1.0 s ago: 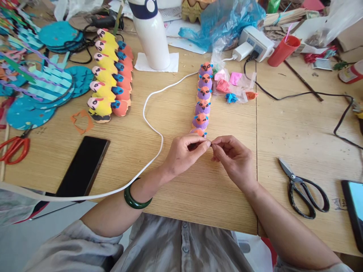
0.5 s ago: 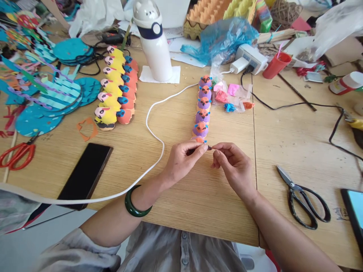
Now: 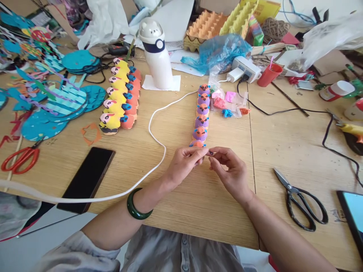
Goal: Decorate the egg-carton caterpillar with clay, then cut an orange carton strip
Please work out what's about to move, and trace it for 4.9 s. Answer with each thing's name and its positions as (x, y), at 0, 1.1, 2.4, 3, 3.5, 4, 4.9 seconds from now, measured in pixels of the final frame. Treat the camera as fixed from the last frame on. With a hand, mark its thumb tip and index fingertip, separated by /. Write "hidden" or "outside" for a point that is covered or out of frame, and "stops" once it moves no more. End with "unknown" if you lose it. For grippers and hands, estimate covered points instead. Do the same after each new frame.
small black clay piece: (210, 153) (209, 153) (209, 151) (194, 145) (195, 145) (194, 145) (194, 142)
left hand: (208, 148)/(198, 164) (208, 147)/(197, 164) (208, 150)/(208, 150) (193, 145)/(192, 147) (195, 145)/(196, 147) (194, 146)/(195, 147) (195, 143)/(196, 140)
right hand: (209, 158)/(209, 152) (209, 159)/(209, 151) (215, 153)/(212, 150) (217, 148)/(213, 148) (216, 149)/(211, 147) (215, 149)/(210, 146) (213, 149)/(208, 144)

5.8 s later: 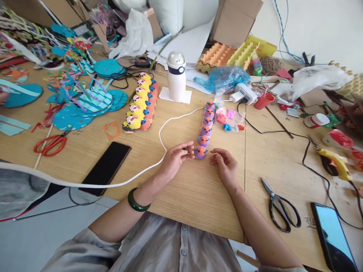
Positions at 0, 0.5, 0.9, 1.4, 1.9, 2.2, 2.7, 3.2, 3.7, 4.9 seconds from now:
small black clay piece: (193, 163) (189, 172) (196, 171) (195, 171) (195, 172) (193, 172) (194, 172) (196, 172) hidden (201, 170)
left hand: (189, 151)/(193, 143) (189, 170)/(193, 161) (196, 172)/(197, 169) (195, 171)/(195, 176) (194, 170)/(194, 175) (193, 169)/(195, 176) (194, 169)/(193, 176) (196, 171)/(194, 174) (190, 167)/(193, 163) (200, 172)/(201, 171)
right hand: (216, 153)/(213, 152) (192, 175)/(186, 171) (197, 172)/(196, 171) (196, 175)/(195, 172) (196, 175)/(195, 171) (197, 174)/(195, 173) (198, 174)/(194, 173) (198, 174)/(195, 174) (204, 166)/(203, 172) (203, 166)/(201, 180)

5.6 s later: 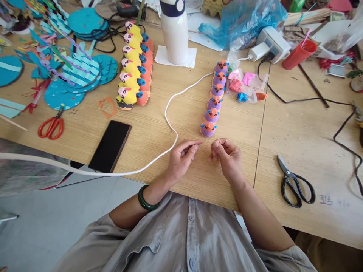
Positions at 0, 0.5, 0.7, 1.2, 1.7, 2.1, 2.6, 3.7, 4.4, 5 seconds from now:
left hand: (198, 145)/(203, 142) (204, 147)/(207, 142) (209, 150)/(210, 147) (204, 148)/(207, 145) (200, 145)/(204, 144) (206, 149)/(208, 148) (205, 148)/(206, 147) (207, 151)/(209, 150) (204, 147)/(203, 147) (202, 146)/(206, 150)
right hand: (213, 142)/(213, 150) (212, 142)/(213, 151) (207, 145)/(209, 152) (207, 145)/(208, 149) (212, 141)/(212, 149) (206, 146)/(209, 155) (205, 146)/(206, 155) (208, 144)/(206, 156) (210, 143)/(205, 151) (210, 142)/(206, 146)

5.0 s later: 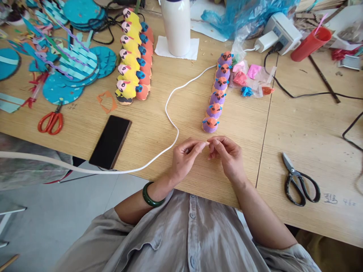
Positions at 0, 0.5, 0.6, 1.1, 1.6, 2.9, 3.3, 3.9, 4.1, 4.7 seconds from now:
left hand: (205, 143)/(208, 146) (205, 144)/(204, 155) (205, 143)/(205, 156) (208, 145)/(210, 149) (209, 148)/(211, 147) (207, 148)/(209, 146) (202, 143)/(208, 142) (206, 145)/(209, 141) (209, 148)/(210, 146) (206, 146)/(209, 142)
right hand: (213, 138)/(208, 142) (205, 148)/(205, 146) (209, 145)/(208, 148) (215, 138)/(216, 149) (211, 140)/(211, 154) (209, 141)/(209, 153) (213, 139)/(212, 149) (212, 138)/(211, 151) (211, 140)/(211, 153) (209, 141)/(210, 148)

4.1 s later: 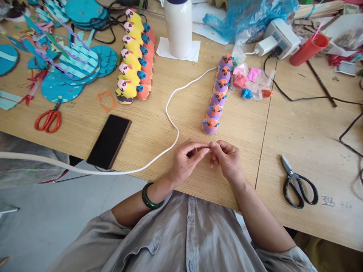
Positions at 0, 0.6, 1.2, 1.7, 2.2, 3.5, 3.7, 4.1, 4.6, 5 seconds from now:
right hand: (211, 141)/(211, 154) (209, 143)/(210, 149) (212, 140)/(213, 149) (209, 142)/(209, 151) (213, 139)/(210, 151) (215, 143)/(208, 143) (214, 143)/(208, 143) stops

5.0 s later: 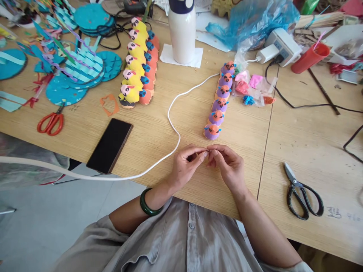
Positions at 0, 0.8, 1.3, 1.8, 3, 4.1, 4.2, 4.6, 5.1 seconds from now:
small black clay piece: (208, 150) (208, 151) (207, 150) (207, 148) (214, 136) (217, 133) stops
left hand: (208, 152)/(210, 153) (205, 149)/(206, 159) (203, 147)/(205, 157) (204, 149)/(209, 151) (207, 136)/(216, 120) (211, 132)/(214, 126) stops
right hand: (212, 149)/(207, 148) (210, 151)/(207, 149) (213, 149)/(210, 147) (208, 150)/(208, 150) (214, 137)/(215, 140) (214, 135)/(214, 138) stops

